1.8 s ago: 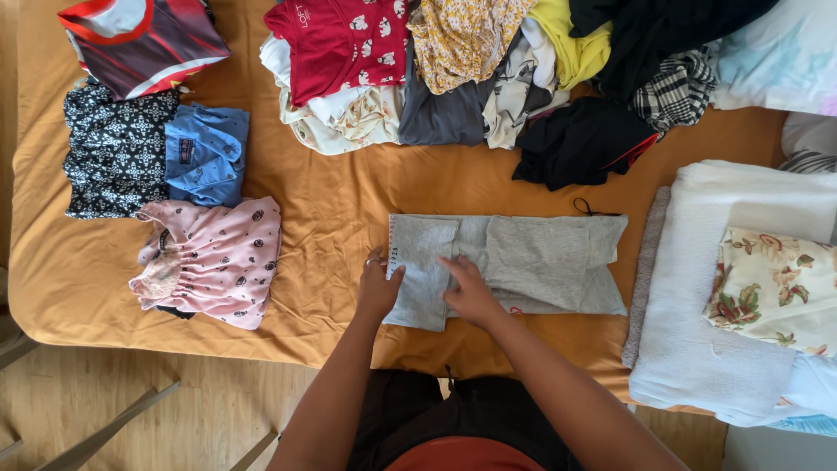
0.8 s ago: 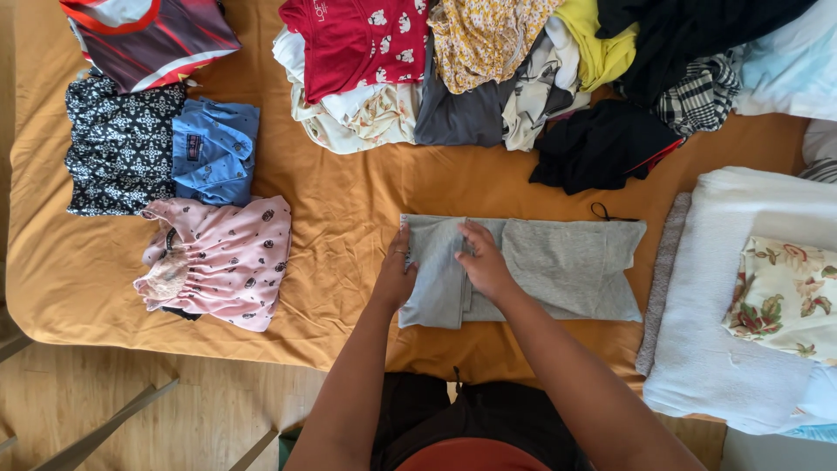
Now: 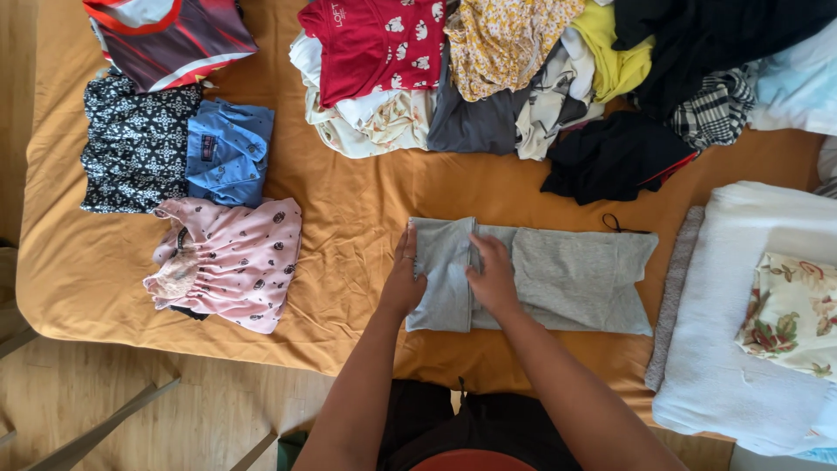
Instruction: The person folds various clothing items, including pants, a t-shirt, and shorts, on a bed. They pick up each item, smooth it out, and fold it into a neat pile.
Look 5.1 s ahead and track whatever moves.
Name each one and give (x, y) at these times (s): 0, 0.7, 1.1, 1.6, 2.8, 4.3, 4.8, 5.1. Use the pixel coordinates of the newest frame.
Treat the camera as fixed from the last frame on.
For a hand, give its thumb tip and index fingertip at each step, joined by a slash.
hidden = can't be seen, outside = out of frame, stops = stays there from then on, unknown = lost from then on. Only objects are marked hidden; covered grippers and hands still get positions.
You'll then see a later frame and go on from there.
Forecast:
grey Mickey Mouse t-shirt: (530, 277) (522, 280) (529, 277) (525, 277) (556, 285) (582, 303) (468, 322) (448, 317)
left hand: (421, 275)/(416, 224) (432, 271)/(426, 234) (461, 279)/(470, 248) (440, 283)/(421, 269) (502, 298)/(478, 277) (497, 336)/(480, 301) (446, 350)/(445, 292) (400, 333)/(395, 288)
right hand: (464, 269)/(470, 234) (470, 328)/(459, 317) (469, 346)/(456, 332) (470, 313)/(466, 295) (557, 305)/(576, 280) (592, 311)/(606, 273) (523, 310)/(516, 276) (515, 281)/(522, 253)

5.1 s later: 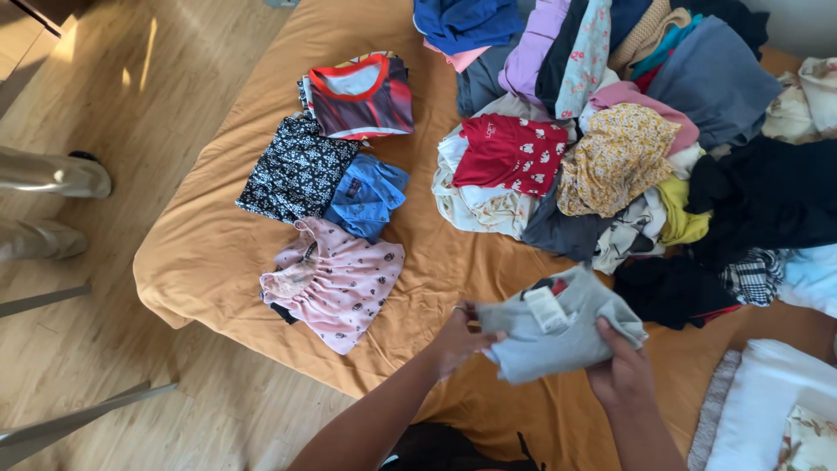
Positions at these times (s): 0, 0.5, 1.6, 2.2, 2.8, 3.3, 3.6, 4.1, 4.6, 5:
grey Mickey Mouse t-shirt: (560, 327) (509, 305) (438, 261) (425, 245) (282, 138) (313, 152) stops
black shorts with red stripe: (670, 290) (670, 290) (670, 290) (670, 290) (670, 290) (670, 290) (670, 290) (670, 290) (577, 307) (550, 371)
left hand: (502, 340)/(490, 313) (475, 313)/(472, 296) (402, 260)/(403, 252) (383, 250)/(382, 240) (250, 176)/(242, 174) (347, 200)/(327, 171) (360, 212)/(340, 185) (426, 347)/(423, 311) (560, 361)/(576, 334) (591, 365)/(624, 337)
right hand: (601, 327)/(606, 309) (551, 323)/(564, 307) (558, 356)/(555, 351) (562, 360)/(560, 354) (575, 377)/(571, 375) (572, 382)/(572, 380) (570, 350)/(580, 345) (641, 301)/(649, 295) (594, 352)/(598, 336) (582, 393)/(585, 364)

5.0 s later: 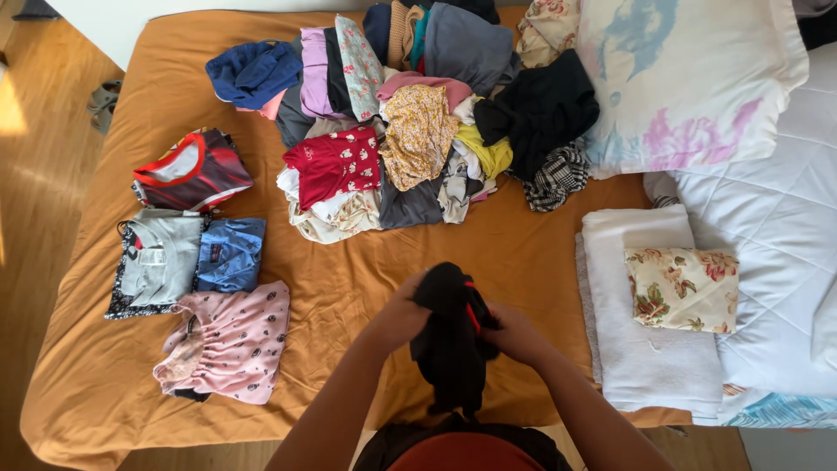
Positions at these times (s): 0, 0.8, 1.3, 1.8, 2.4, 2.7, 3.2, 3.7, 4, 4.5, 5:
black shorts with red stripe: (451, 334) (464, 278) (495, 246) (470, 241) (474, 216) (473, 229) (477, 242) (465, 201) (467, 212) (465, 202) (460, 287)
left hand: (446, 309)/(455, 274) (345, 265)/(353, 251) (511, 308)/(474, 250) (446, 254)/(426, 224) (377, 216)/(376, 200) (367, 197)/(380, 185) (369, 221)/(363, 202) (427, 155)/(428, 158) (474, 212)/(458, 186) (421, 166)/(425, 130) (433, 354)/(445, 340)
right hand: (478, 337)/(471, 313) (578, 242)/(585, 248) (511, 269)/(501, 216) (531, 201)/(525, 172) (561, 177)/(569, 176) (585, 180)/(585, 171) (610, 189)/(598, 198) (516, 160)/(518, 180) (479, 225)/(485, 172) (496, 182)/(502, 156) (506, 346)/(495, 329)

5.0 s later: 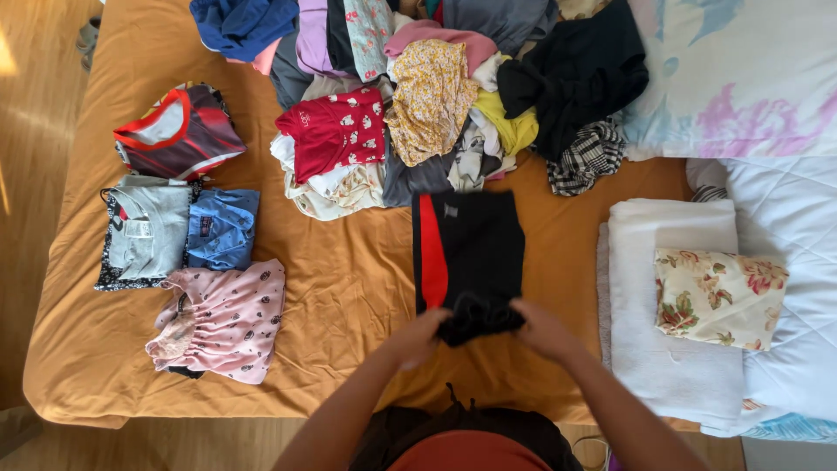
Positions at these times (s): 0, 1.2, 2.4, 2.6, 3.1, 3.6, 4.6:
black shorts with red stripe: (471, 264) (466, 297) (506, 288) (511, 254) (490, 263) (476, 326) (460, 333)
left hand: (438, 335)/(452, 321) (435, 365)/(431, 344) (465, 275)/(468, 203) (464, 233)/(467, 211) (446, 323)/(469, 303) (441, 383)/(448, 375) (426, 351)/(416, 361)
right hand: (516, 329)/(505, 311) (501, 353)/(496, 341) (545, 291)/(536, 281) (582, 225)/(565, 188) (542, 327)/(516, 318) (529, 370)/(511, 362) (497, 331)/(492, 336)

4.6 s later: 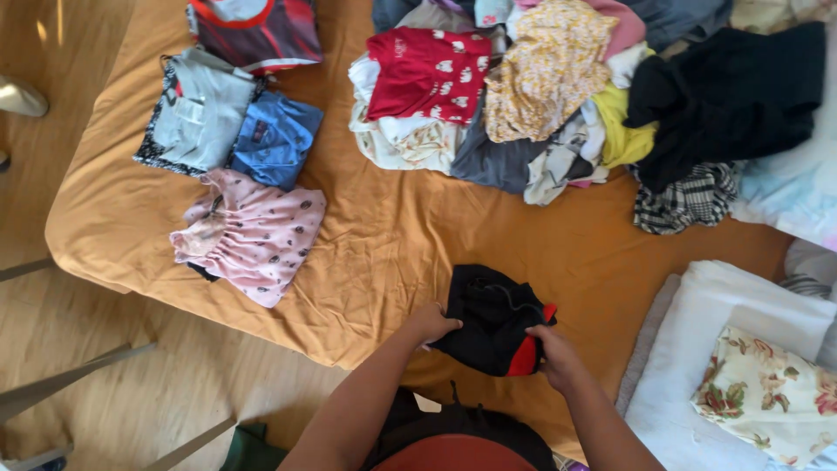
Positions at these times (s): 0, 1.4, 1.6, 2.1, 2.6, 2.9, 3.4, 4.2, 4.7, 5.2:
grey Mickey Mouse t-shirt: (203, 113) (203, 113) (214, 132) (208, 160) (196, 146) (199, 130) (37, 101) (189, 128) stops
black shorts with red stripe: (494, 321) (424, 209) (433, 223) (452, 232) (442, 225) (390, 208) (207, 128) (240, 161) stops
left hand: (455, 327)/(441, 332) (225, 187)/(218, 201) (212, 172)/(224, 184) (204, 204)/(202, 210) (264, 178)/(222, 136) (235, 159)/(221, 137) (45, 108)/(55, 107) (250, 151)/(223, 111) (283, 241)/(260, 206) (313, 307)/(304, 275)
right hand: (533, 332)/(525, 334) (432, 216)/(432, 204) (450, 225)/(452, 213) (474, 235)/(474, 224) (461, 228)/(461, 217) (401, 209)/(398, 200) (205, 111)/(206, 111) (521, 308)/(525, 302) (495, 185)/(506, 161) (462, 170)/(456, 152)

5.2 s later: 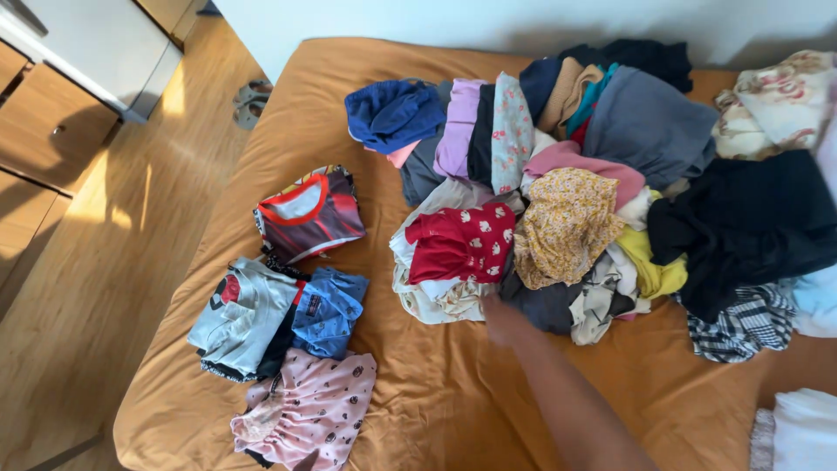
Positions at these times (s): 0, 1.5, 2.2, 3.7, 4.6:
red top with white elephant print: (460, 243) outside outside outside outside
left hand: outside/(333, 452) outside outside outside/(634, 468) outside
right hand: (491, 318)/(482, 300) outside outside outside unknown

